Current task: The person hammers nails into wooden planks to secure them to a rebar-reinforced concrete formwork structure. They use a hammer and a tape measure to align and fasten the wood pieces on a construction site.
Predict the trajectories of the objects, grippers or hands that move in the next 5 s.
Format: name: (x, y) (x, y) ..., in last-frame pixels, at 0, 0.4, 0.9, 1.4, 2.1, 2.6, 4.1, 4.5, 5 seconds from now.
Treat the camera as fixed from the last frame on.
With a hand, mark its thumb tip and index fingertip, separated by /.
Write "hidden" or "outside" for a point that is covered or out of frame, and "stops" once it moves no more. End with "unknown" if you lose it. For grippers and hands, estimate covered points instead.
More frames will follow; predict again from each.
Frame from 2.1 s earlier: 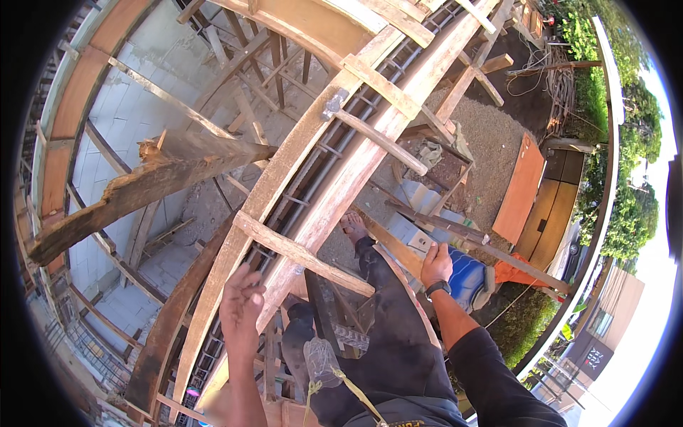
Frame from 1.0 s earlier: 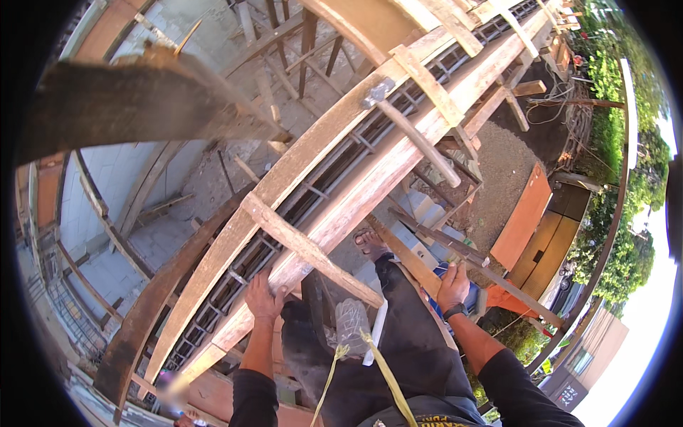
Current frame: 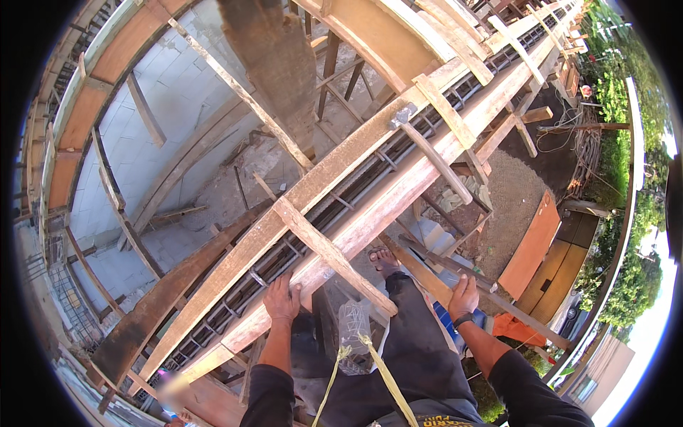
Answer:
left hand: (299, 284)/(290, 273) (303, 284)/(291, 272) (308, 283)/(292, 272) (310, 286)/(296, 274) (308, 277)/(294, 271) (307, 274)/(294, 272) (323, 276)/(294, 270) (322, 276)/(294, 269) (337, 273)/(317, 257)
right hand: (464, 275)/(461, 284) (466, 269)/(465, 278) (467, 271)/(465, 281) (470, 269)/(469, 278) (472, 267)/(467, 279) (475, 266)/(469, 278) (353, 252)/(346, 250) (346, 253)/(342, 250) (342, 257)/(337, 255)

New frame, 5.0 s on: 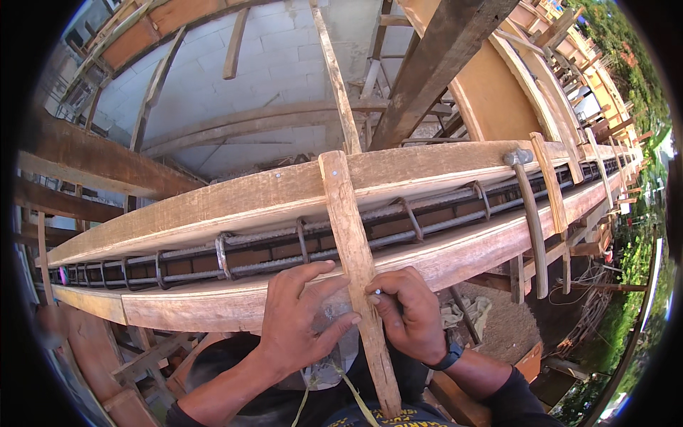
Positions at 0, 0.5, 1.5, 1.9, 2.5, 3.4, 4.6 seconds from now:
hammer with wooden handle: (531, 213) (531, 213) (428, 316) (453, 316) (447, 319) (444, 328) (436, 229)
left hand: (352, 319)/(340, 275) (356, 301)/(359, 290) (363, 305)/(363, 296) (364, 305)/(364, 297) (364, 303)/(362, 296) (364, 306)/(364, 297) (377, 337)/(313, 273)
right hand: (375, 296)/(372, 288) (376, 307)/(373, 292) (448, 347)/(456, 309) (460, 357)/(470, 312) (455, 357)/(466, 309) (451, 360)/(463, 316) (439, 263)/(440, 242)

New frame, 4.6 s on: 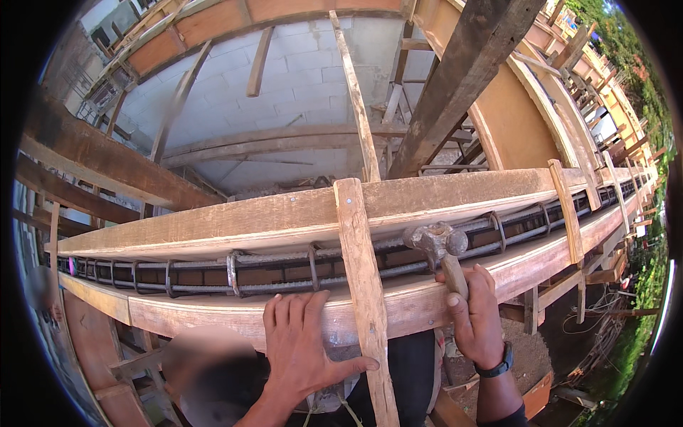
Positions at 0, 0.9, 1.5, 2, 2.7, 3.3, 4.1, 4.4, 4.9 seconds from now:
hammer with wooden handle: (448, 262) (458, 266) (454, 261) (449, 259) (449, 264) (451, 262) (449, 264) (447, 264) (476, 286)
left hand: (380, 367)/(321, 299) (331, 344)/(308, 302) (365, 358)/(308, 303) (399, 384)/(390, 362) (322, 209)/(301, 190) (329, 272)/(300, 224) (400, 380)/(397, 386) (401, 382)/(395, 389) (401, 383)/(393, 391)
right hand: (449, 297)/(451, 275) (456, 299)/(455, 281) (456, 296)/(452, 280) (453, 294)/(447, 276) (450, 300)/(453, 280) (450, 299)/(455, 278) (450, 302)/(455, 277) (447, 302)/(452, 276) (468, 327)/(469, 294)

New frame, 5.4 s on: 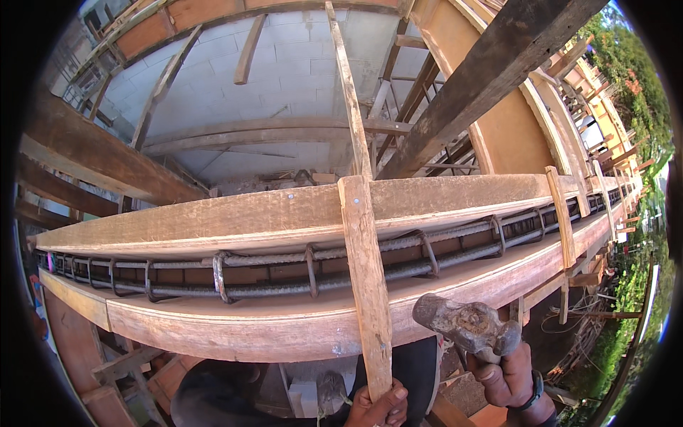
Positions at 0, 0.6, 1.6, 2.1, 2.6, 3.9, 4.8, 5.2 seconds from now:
hammer with wooden handle: (475, 335) (464, 322) (446, 348) (554, 352) (466, 346) (461, 334) (560, 355) (448, 337)
left hand: (403, 386)/(396, 394) (402, 385)/(395, 390) (410, 384)/(403, 392) (416, 380)/(413, 389) (417, 382)/(413, 391) (423, 384)/(424, 389) (422, 378)/(416, 392) (419, 379)/(415, 390)
right hand: (479, 371)/(472, 330) (471, 366)/(455, 342) (471, 386)/(471, 362) (506, 397)/(512, 364) (487, 382)/(493, 353) (490, 368)/(497, 353) (490, 387)/(495, 360) (473, 370)/(483, 352)

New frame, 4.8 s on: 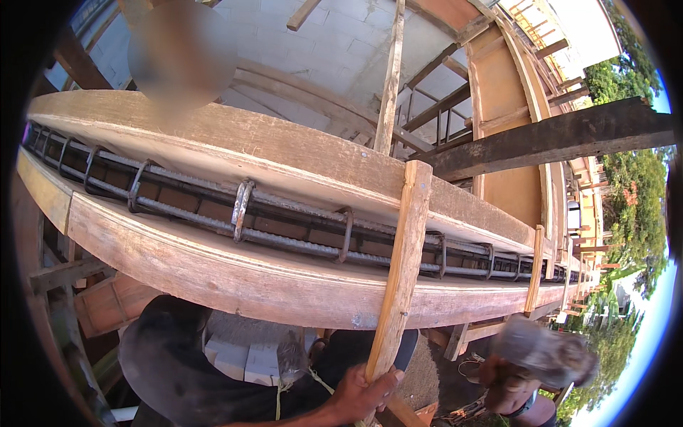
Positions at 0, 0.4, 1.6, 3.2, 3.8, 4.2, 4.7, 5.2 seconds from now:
hammer with wooden handle: (539, 358) (441, 331) (515, 247) (512, 287) stops
left hand: (397, 368)/(388, 380) (397, 368)/(388, 378) (379, 369)/(375, 372) unknown
right hand: (482, 377)/(485, 356) (464, 362)/(467, 351) (509, 265)/(517, 264) (346, 391)/(351, 389) (347, 384)/(362, 375) (347, 382)/(367, 372) (356, 375)/(397, 349) unknown

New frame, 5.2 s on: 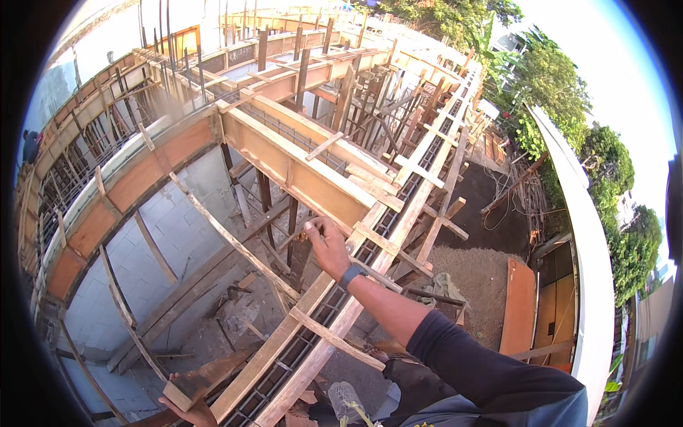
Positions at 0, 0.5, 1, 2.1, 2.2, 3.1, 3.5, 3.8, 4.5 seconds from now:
right hand: (309, 226)/(317, 221) (307, 230)/(313, 230) (303, 229)/(310, 229) (310, 200)/(315, 197) (309, 202)/(314, 198) (306, 202)/(312, 200) (308, 197)/(316, 195) (304, 199)/(312, 198) (307, 203)/(313, 201)

